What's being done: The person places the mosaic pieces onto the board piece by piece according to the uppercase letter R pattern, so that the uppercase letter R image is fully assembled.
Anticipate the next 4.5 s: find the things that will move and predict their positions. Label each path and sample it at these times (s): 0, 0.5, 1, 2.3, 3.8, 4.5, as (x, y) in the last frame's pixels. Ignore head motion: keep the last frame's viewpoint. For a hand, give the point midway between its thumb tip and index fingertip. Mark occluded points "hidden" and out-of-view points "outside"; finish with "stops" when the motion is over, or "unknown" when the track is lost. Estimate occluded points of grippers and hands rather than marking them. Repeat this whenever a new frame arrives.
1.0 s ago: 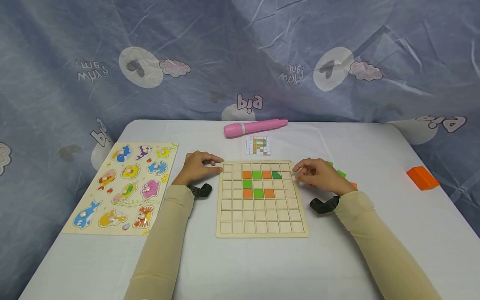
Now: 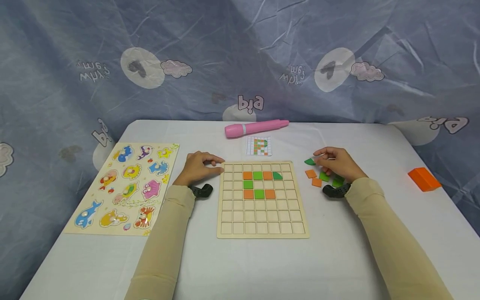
dark green quarter-circle tile: (310, 162) (310, 162) (310, 162) (291, 174) (279, 193) (280, 193)
right hand: (320, 159) (319, 162) (316, 164) (299, 174) (287, 193) (287, 192)

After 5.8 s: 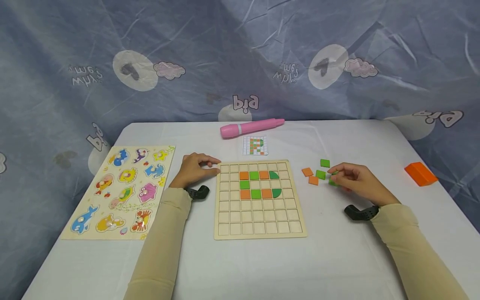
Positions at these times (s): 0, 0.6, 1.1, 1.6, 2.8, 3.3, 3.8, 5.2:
light green square tile: (332, 182) (332, 182) (332, 182) (333, 182) (304, 176) (287, 179) (277, 182) (275, 183)
right hand: (336, 177) (344, 179) (344, 184) (344, 185) (315, 179) (297, 180) (286, 183) (284, 183)

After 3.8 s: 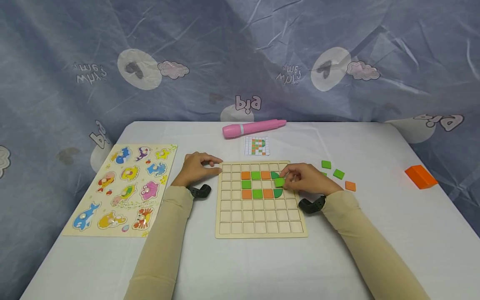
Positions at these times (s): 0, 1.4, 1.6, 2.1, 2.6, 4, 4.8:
right hand: (288, 184) (286, 184) (288, 181) (312, 173) (341, 170) (349, 177) (345, 173)

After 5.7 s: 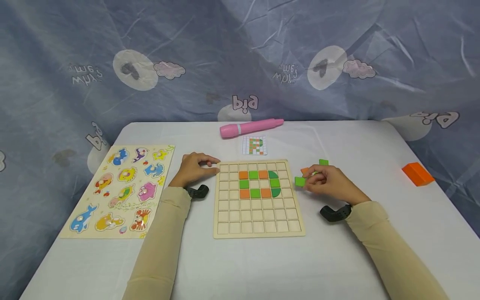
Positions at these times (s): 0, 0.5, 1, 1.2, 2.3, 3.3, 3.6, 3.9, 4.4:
light green square tile: (300, 181) (281, 191) (264, 197) (257, 200) (246, 203) stops
right hand: (311, 185) (292, 194) (273, 199) (267, 202) (255, 205) (256, 203) (267, 196) (288, 187) (329, 180)

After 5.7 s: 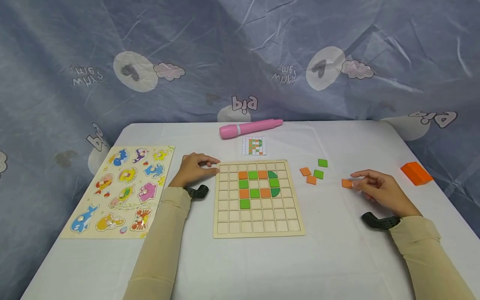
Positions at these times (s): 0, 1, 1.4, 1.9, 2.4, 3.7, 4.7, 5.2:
orange square tile: (347, 183) (347, 183) (347, 183) (338, 182) (314, 184) (264, 196) (256, 202) (256, 203)
right hand: (359, 182) (359, 186) (359, 186) (349, 185) (324, 186) (274, 199) (265, 205) (266, 206)

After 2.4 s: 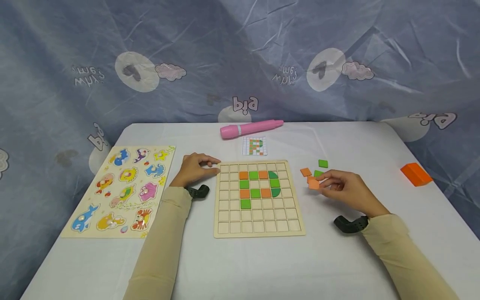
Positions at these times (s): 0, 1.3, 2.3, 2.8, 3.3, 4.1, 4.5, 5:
orange square tile: (314, 184) (265, 196) (257, 203) stops
right hand: (324, 187) (274, 199) (266, 205) (266, 206) (282, 194) (320, 179) (323, 180) (325, 183)

